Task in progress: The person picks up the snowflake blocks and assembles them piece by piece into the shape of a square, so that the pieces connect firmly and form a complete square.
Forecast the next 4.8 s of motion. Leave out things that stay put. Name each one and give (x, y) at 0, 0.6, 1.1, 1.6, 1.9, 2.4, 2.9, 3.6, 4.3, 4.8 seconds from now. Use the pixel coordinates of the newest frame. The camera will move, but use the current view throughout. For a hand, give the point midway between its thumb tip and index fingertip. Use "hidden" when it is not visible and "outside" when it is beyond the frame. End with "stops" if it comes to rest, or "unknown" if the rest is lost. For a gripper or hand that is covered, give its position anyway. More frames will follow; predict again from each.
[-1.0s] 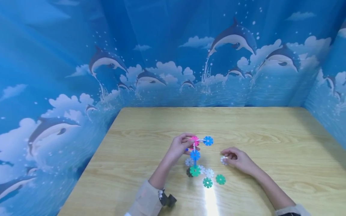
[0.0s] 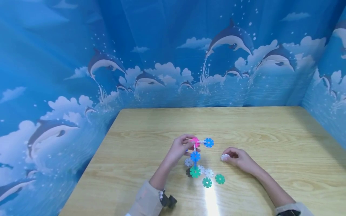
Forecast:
white snowflake block: (225, 158) (224, 149) (219, 140) (217, 141) stops
right hand: (223, 158) (222, 148) (217, 140) (214, 141) (214, 142) (216, 145) (215, 146) (217, 141) (209, 168) (208, 172)

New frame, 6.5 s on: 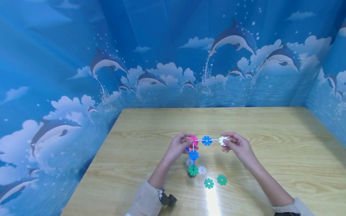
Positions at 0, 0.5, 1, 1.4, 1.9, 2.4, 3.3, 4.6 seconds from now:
multicolored snowflake block assembly: (194, 141) (194, 141) (194, 141) (193, 141) (194, 141) (194, 142) (196, 143) (191, 148)
white snowflake block: (215, 140) (214, 139) (215, 139) (214, 140) (215, 139) (215, 142) (217, 140) (192, 129)
white snowflake block: (223, 141) (223, 140) (223, 141) (223, 141) (223, 141) (222, 142) (223, 140) (192, 123)
left hand: (193, 139) (193, 139) (193, 139) (194, 139) (194, 139) (195, 140) (196, 141) (191, 131)
right hand: (222, 138) (222, 138) (222, 138) (222, 138) (222, 138) (221, 140) (224, 136) (210, 152)

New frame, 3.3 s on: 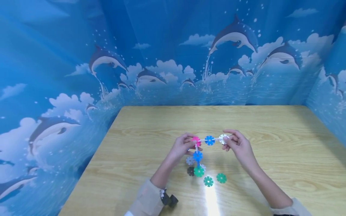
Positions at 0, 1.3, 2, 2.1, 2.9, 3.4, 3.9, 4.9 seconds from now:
multicolored snowflake block assembly: (196, 142) (191, 147) (188, 151) (186, 149) (187, 149) (188, 152) (190, 160) (191, 164)
white snowflake block: (217, 139) (192, 128) (182, 131) (179, 129) (181, 130) (184, 131) (192, 139) (195, 143)
white snowflake block: (223, 139) (192, 122) (180, 125) (176, 123) (178, 123) (182, 125) (192, 131) (197, 136)
white snowflake block: (203, 168) (203, 168) (203, 168) (203, 168) (202, 169) (211, 152) (212, 134) (204, 136)
left hand: (196, 140) (191, 130) (181, 124) (178, 123) (179, 123) (183, 124) (193, 132) (197, 136)
right hand: (224, 135) (210, 151) (211, 148) (211, 150) (200, 169) (213, 152) (212, 133) (204, 139)

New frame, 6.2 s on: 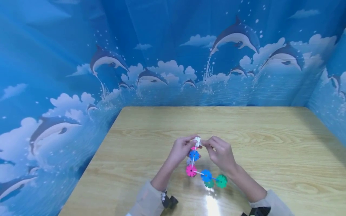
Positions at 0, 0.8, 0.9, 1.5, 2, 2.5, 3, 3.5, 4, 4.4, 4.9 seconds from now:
multicolored snowflake block assembly: (191, 171) (183, 162) (184, 162) (186, 164) (186, 164) (187, 164) (188, 165) (189, 167) (192, 168) (193, 170) (191, 167)
white snowflake block: (196, 149) (185, 139) (186, 140) (188, 141) (187, 141) (189, 142) (190, 143) (192, 145) (194, 146) (195, 147) (192, 144)
white snowflake block: (197, 142) (186, 132) (188, 133) (190, 134) (188, 134) (190, 135) (191, 136) (193, 138) (195, 138) (196, 139) (193, 137)
white snowflake block: (202, 142) (193, 133) (194, 134) (196, 135) (195, 135) (197, 136) (199, 137) (199, 139) (201, 139) (202, 140) (200, 137)
white snowflake block: (191, 161) (191, 161) (191, 161) (192, 161) (194, 156) (207, 139) (207, 139) (207, 140) (208, 140) (209, 141) (206, 139)
left hand: (198, 138) (187, 129) (187, 130) (190, 132) (188, 131) (190, 133) (190, 133) (193, 135) (195, 135) (197, 135) (194, 133)
right hand: (203, 145) (196, 146) (193, 152) (192, 156) (193, 155) (205, 137) (206, 136) (206, 136) (207, 136) (207, 136) (208, 133)

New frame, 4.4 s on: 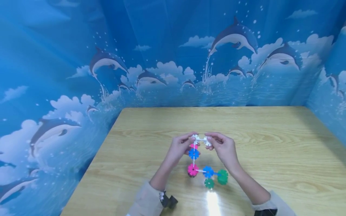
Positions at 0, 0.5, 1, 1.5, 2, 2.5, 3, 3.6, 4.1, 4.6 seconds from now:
multicolored snowflake block assembly: (193, 170) (190, 168) (188, 164) (188, 165) (188, 165) (188, 164) (188, 164) stops
white snowflake block: (194, 147) (191, 144) (188, 140) (188, 142) stops
white snowflake block: (195, 139) (192, 137) (188, 134) stops
white snowflake block: (202, 140) (199, 138) (195, 134) stops
white snowflake block: (208, 141) (205, 139) (202, 134) stops
brown snowflake block: (191, 174) (191, 174) (191, 174) (191, 172) (197, 159) (207, 142) (213, 135) stops
left hand: (196, 136) (193, 133) (189, 130) (189, 130) (189, 130) (189, 130) (189, 131) (190, 131) stops
right hand: (206, 136) (207, 133) (191, 160) (191, 172) (193, 160) (206, 142) (213, 134) stops

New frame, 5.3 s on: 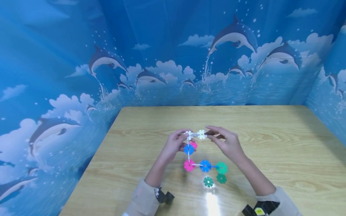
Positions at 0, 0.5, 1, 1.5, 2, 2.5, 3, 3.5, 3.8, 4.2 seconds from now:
pink snowflake block: (194, 145) (194, 145) (194, 145) (196, 145) (198, 148) (209, 138) (218, 132) (216, 134) stops
right hand: (207, 134) (199, 143) (192, 146) (194, 146) (197, 148) (209, 138) (217, 128) (214, 131) (213, 132) (212, 133)

